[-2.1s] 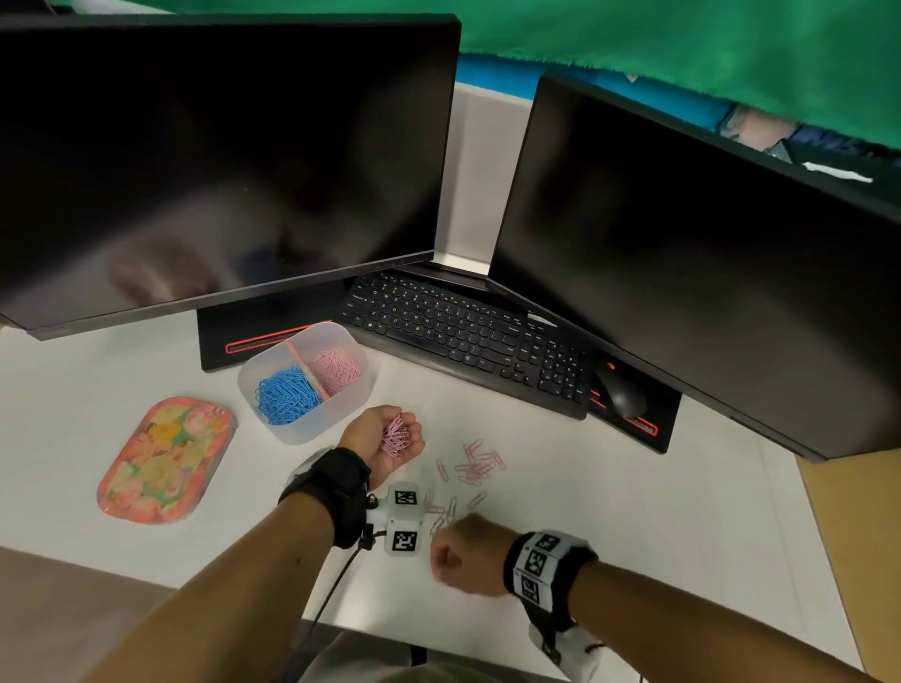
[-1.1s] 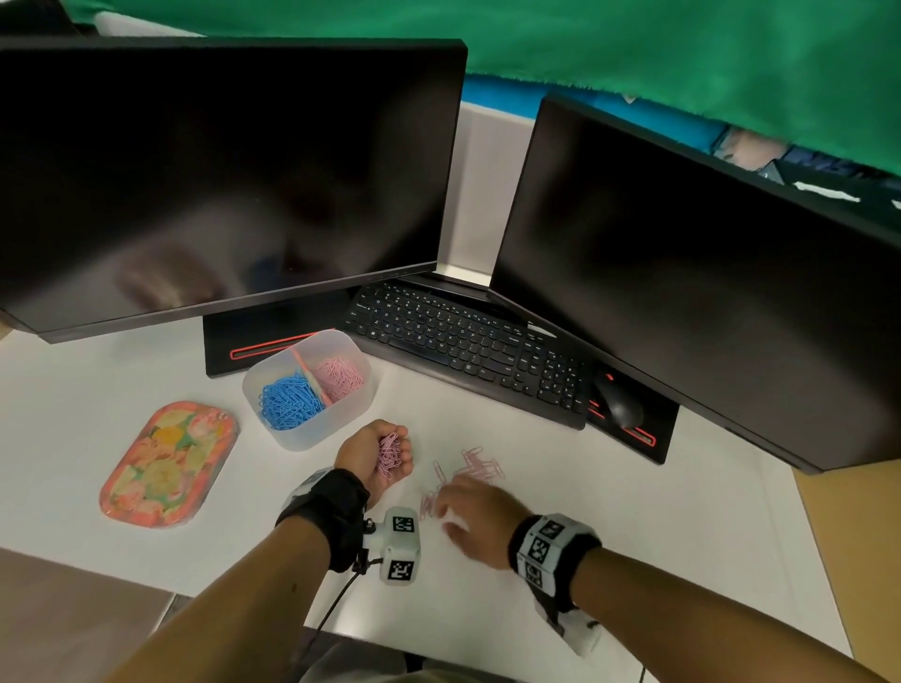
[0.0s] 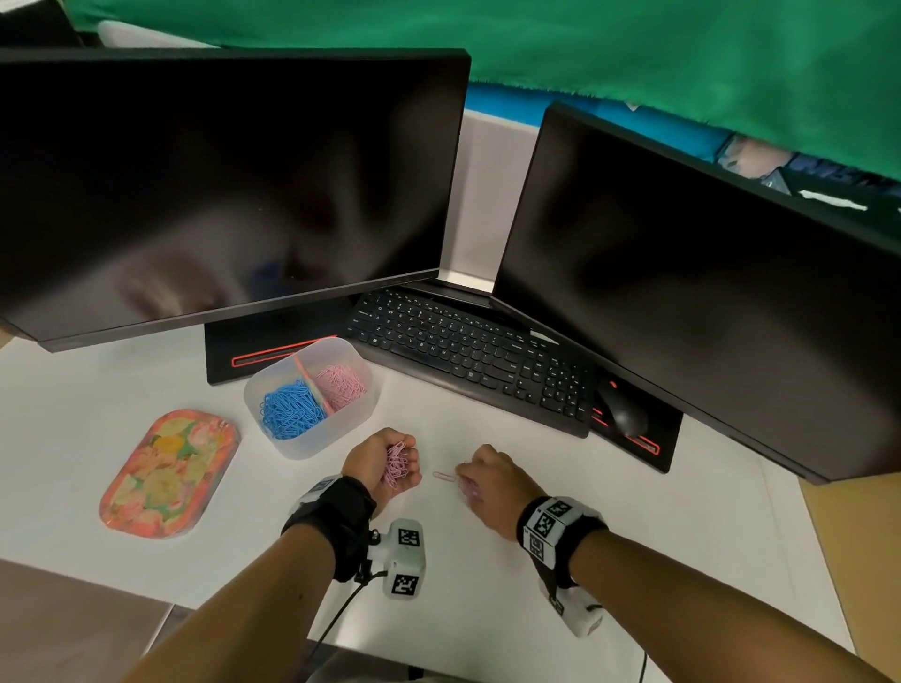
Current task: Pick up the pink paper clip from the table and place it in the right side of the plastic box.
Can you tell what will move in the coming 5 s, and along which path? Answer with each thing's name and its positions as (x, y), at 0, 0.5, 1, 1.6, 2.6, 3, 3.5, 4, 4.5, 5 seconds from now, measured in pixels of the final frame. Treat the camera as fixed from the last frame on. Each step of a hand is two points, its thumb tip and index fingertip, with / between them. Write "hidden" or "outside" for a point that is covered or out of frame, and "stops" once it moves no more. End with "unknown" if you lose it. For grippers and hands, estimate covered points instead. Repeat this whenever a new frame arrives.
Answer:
bunch of pink paper clips: (397, 462) (413, 467) (422, 469) (396, 426) hidden hidden hidden hidden hidden hidden
small bunch of pink paper clips: (462, 483) (449, 470) (464, 472) (486, 475) (486, 475) (486, 475) (478, 484) (471, 471) hidden hidden
left hand: (404, 442)/(412, 446) (418, 449)/(427, 453) (429, 447)/(445, 453) (400, 405)/(414, 399) (381, 347)/(387, 334) (437, 488)/(441, 454) (454, 475)/(457, 474) (440, 480)/(446, 465) (343, 370)/(338, 369) (462, 478)/(461, 466)
right hand: (465, 490)/(462, 485) (475, 469)/(467, 463) (452, 455)/(439, 453) (428, 403)/(412, 401) (501, 476)/(490, 434) (506, 487)/(499, 445) (465, 493)/(475, 490) (468, 511)/(470, 480) (473, 502)/(463, 490) (513, 469)/(493, 468)

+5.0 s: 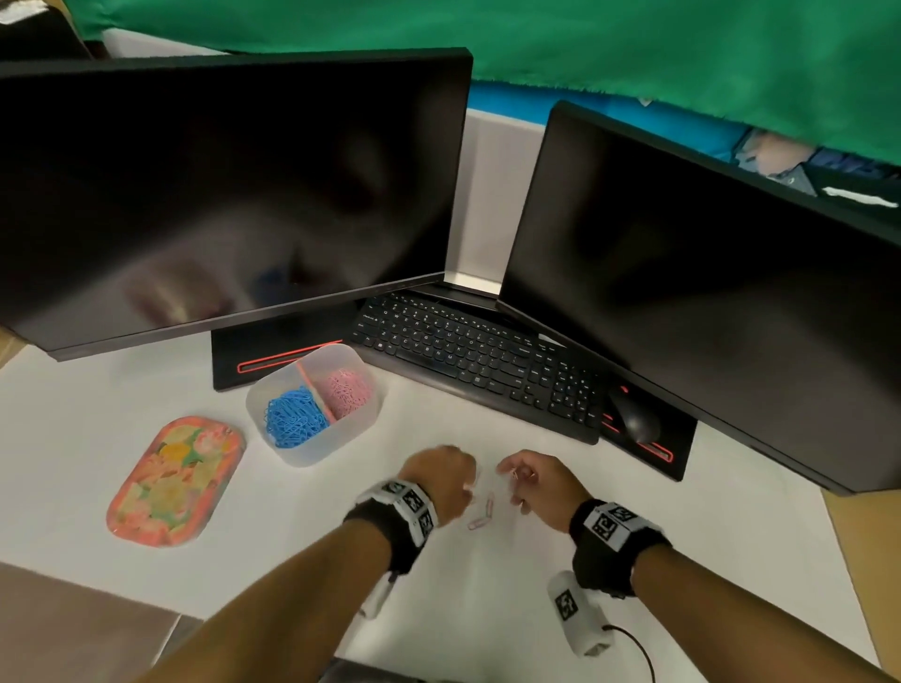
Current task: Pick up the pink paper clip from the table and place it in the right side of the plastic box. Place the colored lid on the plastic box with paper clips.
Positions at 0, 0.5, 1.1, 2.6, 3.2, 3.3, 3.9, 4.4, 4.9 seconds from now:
colorful floral lid: (176, 480) (176, 480) (176, 480) (176, 480) (176, 480) (176, 480) (129, 493) (188, 410) (333, 377)
few pink paper clips: (483, 515) (483, 515) (489, 506) (531, 487) hidden hidden hidden hidden hidden
left hand: (468, 487)/(468, 474) (459, 482)/(466, 479) (482, 503)/(480, 499) (480, 471)/(472, 460) (349, 379)/(364, 376) (336, 368)/(350, 371) (226, 420)/(209, 394) (215, 447)/(139, 401) (334, 433)/(315, 349)
right hand: (521, 478)/(500, 476) (505, 495)/(486, 495) (512, 507)/(495, 503) (521, 469)/(516, 477) (391, 373)/(374, 379) (365, 368)/(351, 371) (366, 359)/(360, 358) (369, 369)/(355, 373) (363, 367)/(358, 380)

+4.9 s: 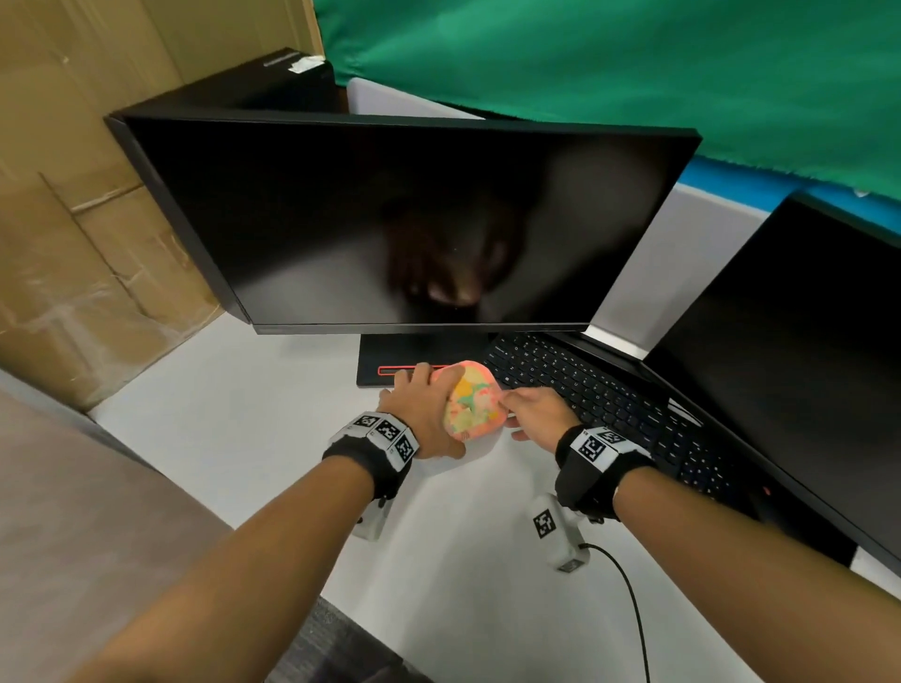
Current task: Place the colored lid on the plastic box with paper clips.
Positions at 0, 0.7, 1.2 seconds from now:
colorful floral lid: (467, 400) (453, 403) (447, 411)
left hand: (464, 455)/(460, 371) (447, 439)/(420, 364) (398, 417)/(396, 414)
right hand: (500, 398)/(491, 409) (485, 406)/(481, 376) (496, 407)/(491, 404)

